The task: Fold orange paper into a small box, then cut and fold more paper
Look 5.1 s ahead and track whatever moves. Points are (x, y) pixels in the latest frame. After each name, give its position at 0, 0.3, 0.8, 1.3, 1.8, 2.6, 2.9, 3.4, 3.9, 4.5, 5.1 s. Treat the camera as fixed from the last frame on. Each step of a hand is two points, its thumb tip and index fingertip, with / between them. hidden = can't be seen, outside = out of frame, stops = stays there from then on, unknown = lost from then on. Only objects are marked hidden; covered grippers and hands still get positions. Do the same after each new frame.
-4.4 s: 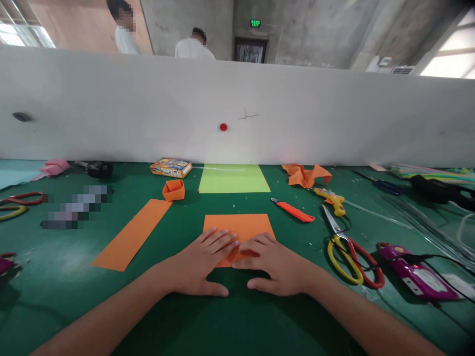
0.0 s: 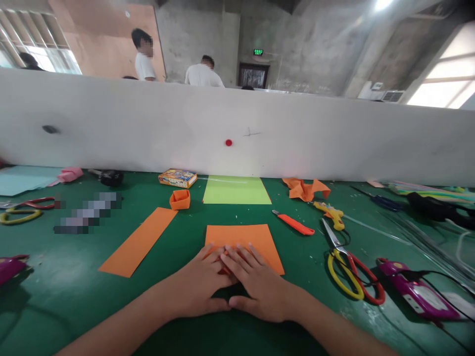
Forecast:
large orange paper sheet: (242, 247) (241, 249) (239, 248) (238, 251) (239, 250) (232, 245) (233, 245) (246, 254) stops
left hand: (229, 308)/(245, 280) (211, 287)/(223, 289) (196, 284)/(209, 282) (191, 282)/(204, 285) (200, 274)/(204, 281) (199, 254)/(204, 226) (199, 251)/(206, 224) (205, 270)/(213, 229) (220, 263)/(220, 242) (220, 267)/(225, 236) (219, 261)/(225, 244)
right hand: (227, 307)/(222, 256) (227, 309)/(220, 260) (229, 312)/(215, 274) (246, 285)/(236, 282) (291, 280)/(282, 280) (263, 257)/(258, 231) (267, 248)/(264, 222) (274, 240)/(269, 223) (271, 246)/(264, 240) (271, 243)/(266, 244) (274, 243)/(271, 221)

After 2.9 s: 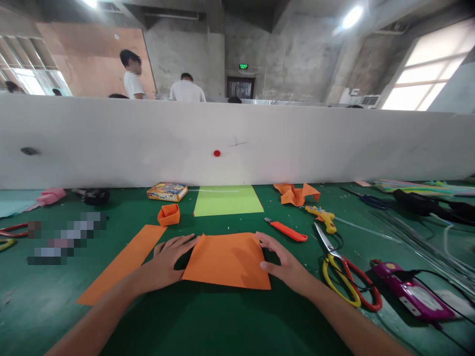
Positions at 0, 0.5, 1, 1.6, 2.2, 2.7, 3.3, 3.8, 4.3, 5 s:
large orange paper sheet: (228, 260) (241, 269) (242, 271) (242, 271) (244, 269) (247, 259) (246, 263) (237, 262) (238, 279) (234, 280)
left hand: (191, 271)/(199, 239) (197, 292)/(206, 245) (213, 282)/(214, 258) (214, 287)/(218, 252) (212, 280)/(218, 260) (212, 271)/(203, 230) (213, 270)/(214, 273) (200, 260)/(207, 256) unknown
right hand: (261, 261)/(257, 233) (267, 253)/(263, 235) (264, 259)/(258, 253) (264, 256)/(260, 257) (268, 255)/(265, 231) (272, 245)/(270, 238) (277, 242)/(277, 240) (266, 275)/(257, 260) (268, 296)/(254, 282) (279, 304)/(258, 299)

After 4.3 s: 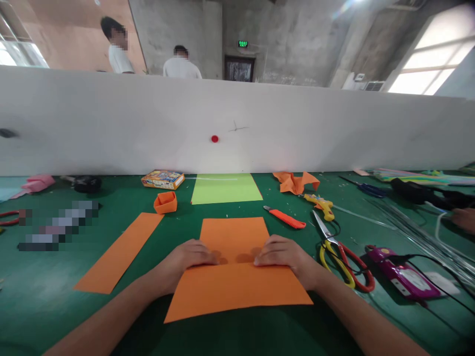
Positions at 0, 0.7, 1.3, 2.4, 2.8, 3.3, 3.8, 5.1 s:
large orange paper sheet: (236, 265) (231, 266) (238, 257) (244, 259) (243, 260) (246, 262) (246, 263) (246, 274)
red-orange utility knife: (286, 218) (286, 218) (286, 218) (289, 212) (288, 216) (275, 238) (251, 244) (298, 204)
right hand: (266, 281)/(252, 268) (276, 289)/(255, 284) (295, 230)/(289, 215) (294, 220)/(287, 216) (295, 223)/(296, 225) (278, 243)/(277, 234) (254, 252)/(251, 245) (304, 211)/(306, 221)

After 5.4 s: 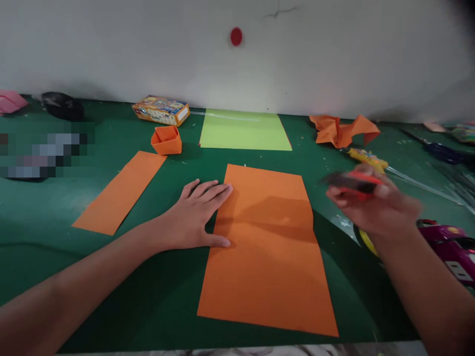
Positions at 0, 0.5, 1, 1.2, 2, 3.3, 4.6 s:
red-orange utility knife: (352, 183) (300, 204) (253, 216) (253, 218) (253, 216) (258, 216) (260, 215)
right hand: (361, 185)/(351, 180) (303, 211)/(293, 199) (265, 222)/(246, 213) (267, 222)/(247, 213) (265, 221)/(247, 212) (269, 218)/(252, 210) (272, 219)/(253, 210)

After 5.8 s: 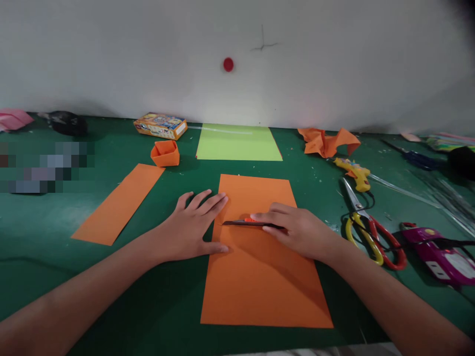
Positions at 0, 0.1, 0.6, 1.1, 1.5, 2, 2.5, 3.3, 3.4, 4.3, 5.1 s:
red-orange utility knife: (255, 222) (256, 223) (257, 223) (258, 224) (259, 223) (260, 223) (261, 223) (263, 223) (263, 223) (265, 222) (267, 222)
right hand: (267, 224)/(250, 218) (268, 224)/(251, 218) (269, 225)/(252, 219) (270, 225)/(253, 219) (270, 225)/(253, 219) (270, 225)/(253, 219) (273, 225)/(255, 219) (275, 224)/(258, 219) stops

